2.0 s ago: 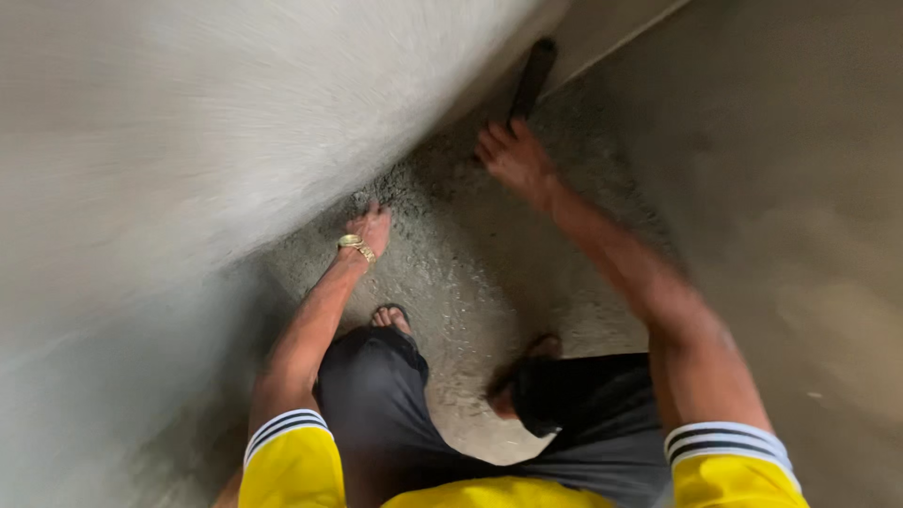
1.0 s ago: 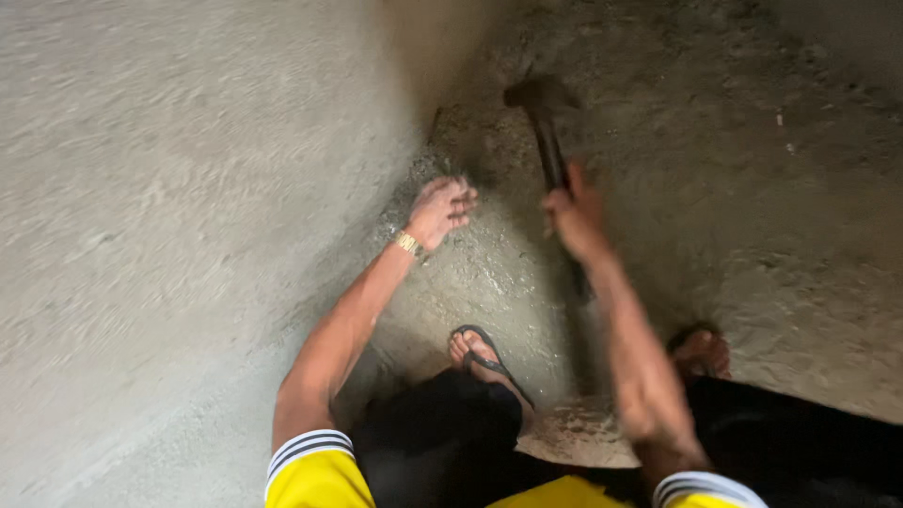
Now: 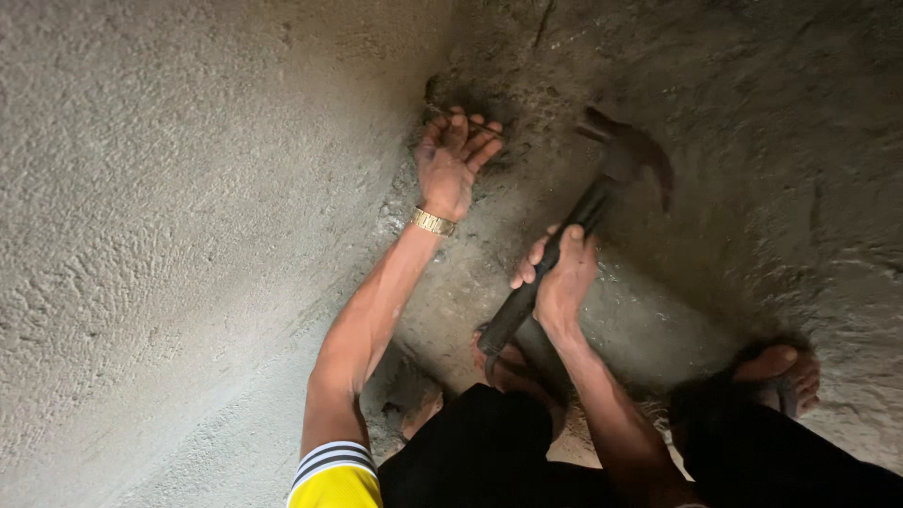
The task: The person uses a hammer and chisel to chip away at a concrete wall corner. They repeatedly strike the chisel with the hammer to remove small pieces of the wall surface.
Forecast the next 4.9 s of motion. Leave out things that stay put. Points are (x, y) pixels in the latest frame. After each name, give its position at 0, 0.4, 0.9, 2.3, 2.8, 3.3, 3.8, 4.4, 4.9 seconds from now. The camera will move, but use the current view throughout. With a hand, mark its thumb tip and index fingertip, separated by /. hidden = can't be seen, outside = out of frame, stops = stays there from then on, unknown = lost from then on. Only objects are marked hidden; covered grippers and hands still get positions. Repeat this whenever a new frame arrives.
dark claw hammer: (587, 212) (597, 231) (537, 223) (554, 225) (607, 263) (531, 228) (519, 206) (579, 250) (550, 228)
thin nail-like metal chisel: (468, 123) (465, 125) (463, 126) hidden (457, 127) (462, 119) (455, 111) (446, 124) (446, 128)
left hand: (459, 117)/(457, 118) (458, 120)/(458, 121) (454, 121)/(457, 119) (444, 126)/(444, 120) (448, 121)/(447, 118) (448, 115)/(451, 111) (443, 112)/(444, 109) (437, 119)/(437, 114) (432, 110)/(442, 109)
right hand: (577, 228)/(553, 228) (581, 242)/(555, 241) (516, 238)/(502, 247) (533, 243)/(515, 265) (564, 258)/(530, 273) (521, 236)/(503, 252) (499, 225)/(491, 244) (538, 254)/(513, 260) (521, 248)/(514, 256)

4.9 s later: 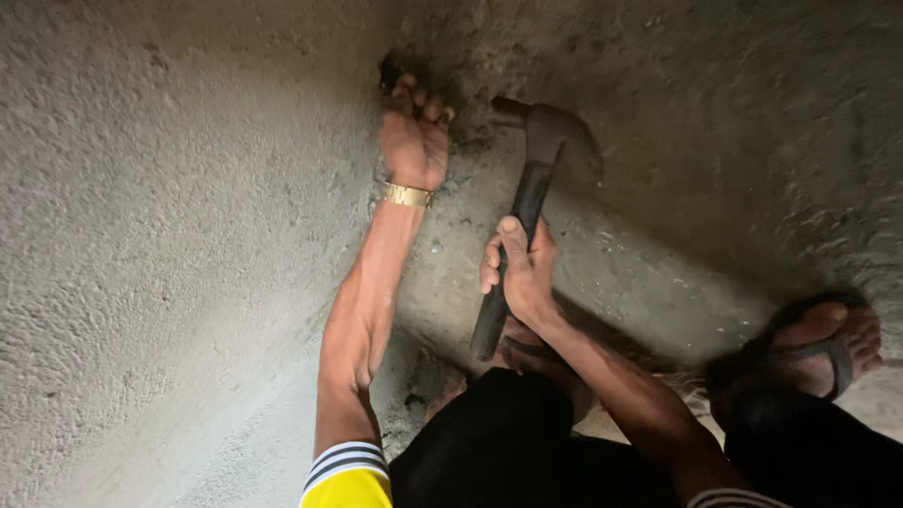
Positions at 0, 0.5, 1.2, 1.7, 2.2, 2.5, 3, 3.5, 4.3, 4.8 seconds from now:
dark claw hammer: (529, 200) (619, 194) (608, 197) (611, 197) (563, 202) (589, 200) (524, 185) (520, 176) (507, 176) (602, 187)
thin nail-like metal chisel: (419, 102) (422, 103) (426, 107) (432, 93) (435, 84) (433, 68) (436, 79) (432, 78) (425, 92) (441, 118)
left hand: (401, 84)/(410, 82) (479, 104)/(478, 95) (424, 103)/(433, 95) (426, 96)/(436, 84) (429, 87)/(440, 75) (425, 109)/(428, 79) (427, 85)/(437, 68) (421, 82)/(432, 64) (404, 95)/(416, 84) (430, 104)/(451, 93)
right hand: (506, 225)/(502, 233) (588, 222)/(571, 238) (581, 225)/(568, 230) (581, 220)/(568, 231) (529, 213)/(511, 234) (551, 213)/(529, 239) (512, 195)/(501, 226) (495, 198)/(494, 218) (494, 195)/(485, 220) (570, 215)/(555, 221)

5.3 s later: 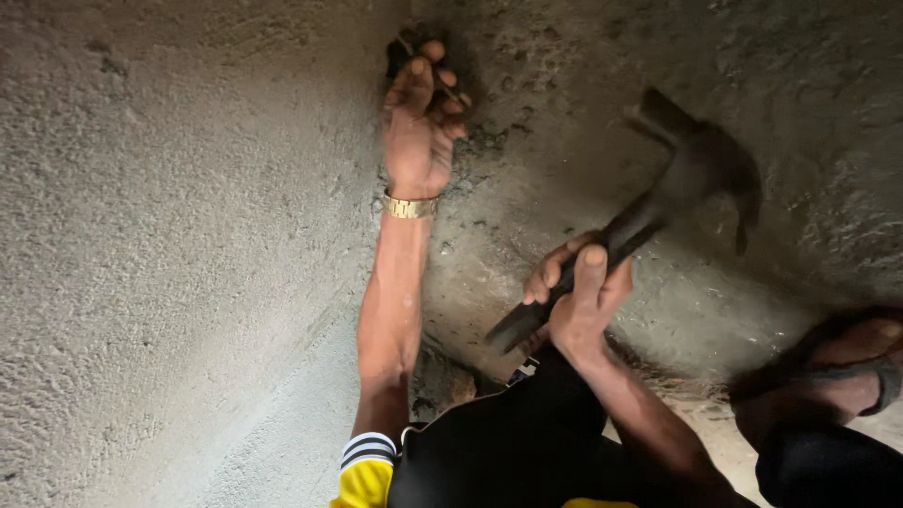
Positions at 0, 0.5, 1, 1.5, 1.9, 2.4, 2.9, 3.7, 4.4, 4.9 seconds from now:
dark claw hammer: (631, 227) (574, 226) (508, 199) (526, 189) (604, 201) (604, 208) (526, 181) (538, 165) (683, 137) (699, 148)
thin nail-like metal chisel: (435, 75) (437, 76) (440, 65) (438, 66) (440, 68) (442, 71) (439, 65) (432, 67) (436, 113) (464, 178)
left hand: (422, 71)/(441, 54) (422, 62)/(439, 44) (422, 63)/(438, 43) (417, 68)/(432, 45) (448, 133)/(454, 125) (427, 66)/(445, 48) (424, 63)/(439, 45) (410, 67)/(423, 49) (446, 135)/(451, 138) (456, 189)/(454, 189)
right hand: (589, 253)/(569, 256) (535, 238)/(514, 257) (511, 234)/(489, 234) (498, 221)/(501, 229) (570, 224)/(549, 227) (570, 233)/(559, 240) (503, 202)/(494, 222) (512, 187)/(520, 206) (651, 171)/(639, 184) (667, 180)/(657, 197)

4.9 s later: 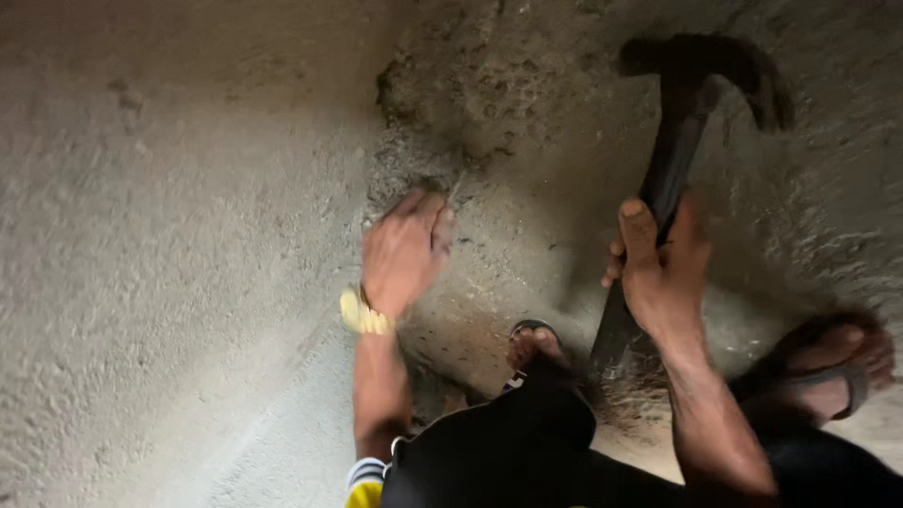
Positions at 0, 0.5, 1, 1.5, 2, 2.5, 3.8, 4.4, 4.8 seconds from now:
dark claw hammer: (666, 171) (657, 173) (624, 189) (586, 205) (495, 231) (531, 231) (584, 296) (485, 245) (528, 268)
thin nail-like metal chisel: (450, 198) (434, 174) (415, 147) (405, 133) (406, 129) (402, 122) (396, 130) (401, 136) (438, 170)
left hand: (442, 208)/(440, 208) (423, 152)/(422, 170) (415, 157)/(440, 157) (393, 125)/(415, 120) (388, 121)/(408, 116) (383, 118)/(402, 113) (386, 125)/(395, 113) (379, 124)/(401, 118) (423, 142)/(442, 145)
right hand: (638, 200)/(630, 215) (617, 212)/(615, 219) (587, 228)/(590, 232) (556, 241)/(552, 241) (485, 252)/(464, 258) (494, 259)/(490, 291) (568, 317)/(513, 322) (459, 259)/(453, 288) (503, 289)/(491, 303)

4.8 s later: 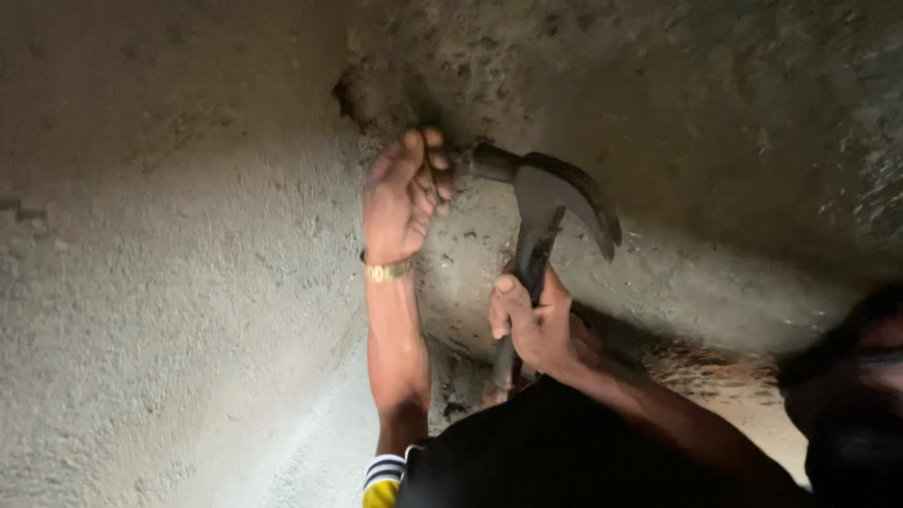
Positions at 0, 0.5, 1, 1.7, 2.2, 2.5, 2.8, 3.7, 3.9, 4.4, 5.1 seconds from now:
dark claw hammer: (532, 254) (556, 235) (553, 219) (500, 221) (510, 220) (552, 230) (550, 234) (525, 215) (510, 205) (552, 240) (499, 212)
thin nail-like metal chisel: (427, 159) (382, 122) (382, 106) (387, 122) (387, 111) (390, 124) (394, 142) (400, 113) (400, 114) (399, 111) (406, 115)
left hand: (407, 132)/(427, 131) (367, 121)/(378, 106) (368, 113)/(374, 94) (365, 121)/(373, 103) (362, 124)/(375, 109) (428, 148)/(450, 142) (388, 148)/(409, 140) (384, 108)/(393, 98) (380, 110)/(388, 98) (380, 104)/(387, 92) (386, 103)/(395, 92)
right hand: (507, 279)/(495, 295) (522, 265)/(511, 267) (509, 245)/(501, 267) (475, 238)/(495, 263) (482, 255)/(486, 274) (516, 259)/(513, 263) (515, 263)/(510, 266) (505, 240)/(494, 252) (505, 233)/(495, 240) (517, 260)/(498, 284) (485, 231)/(494, 235)

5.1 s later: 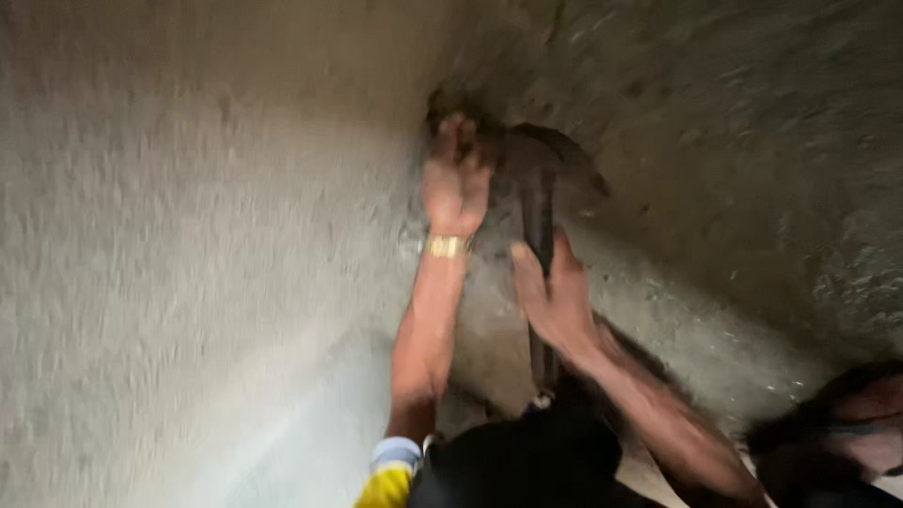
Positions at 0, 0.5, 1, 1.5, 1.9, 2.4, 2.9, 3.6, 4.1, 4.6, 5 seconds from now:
dark claw hammer: (538, 237) (593, 264) (642, 293) (579, 262) (616, 255) (626, 256) (646, 246) (640, 245) (634, 244) (643, 240) (620, 243)
left hand: (445, 123)/(457, 115) (435, 137)/(446, 123) (438, 133)/(452, 124) (443, 125)/(455, 114) (442, 143)/(466, 130) (454, 151)/(436, 151) (456, 189)/(442, 188) (460, 124)/(472, 117) (448, 120)/(462, 114) (448, 146)/(464, 134) (451, 123)/(471, 115)
right hand: (525, 251)/(526, 259) (559, 287)/(537, 324) (578, 296)/(557, 337) (555, 279)/(547, 294) (585, 274)/(576, 294) (589, 277)/(584, 295) (601, 273)/(598, 290) (594, 273)/(591, 276) (591, 275)/(590, 277) (596, 268)/(597, 279) (578, 268)/(579, 277)

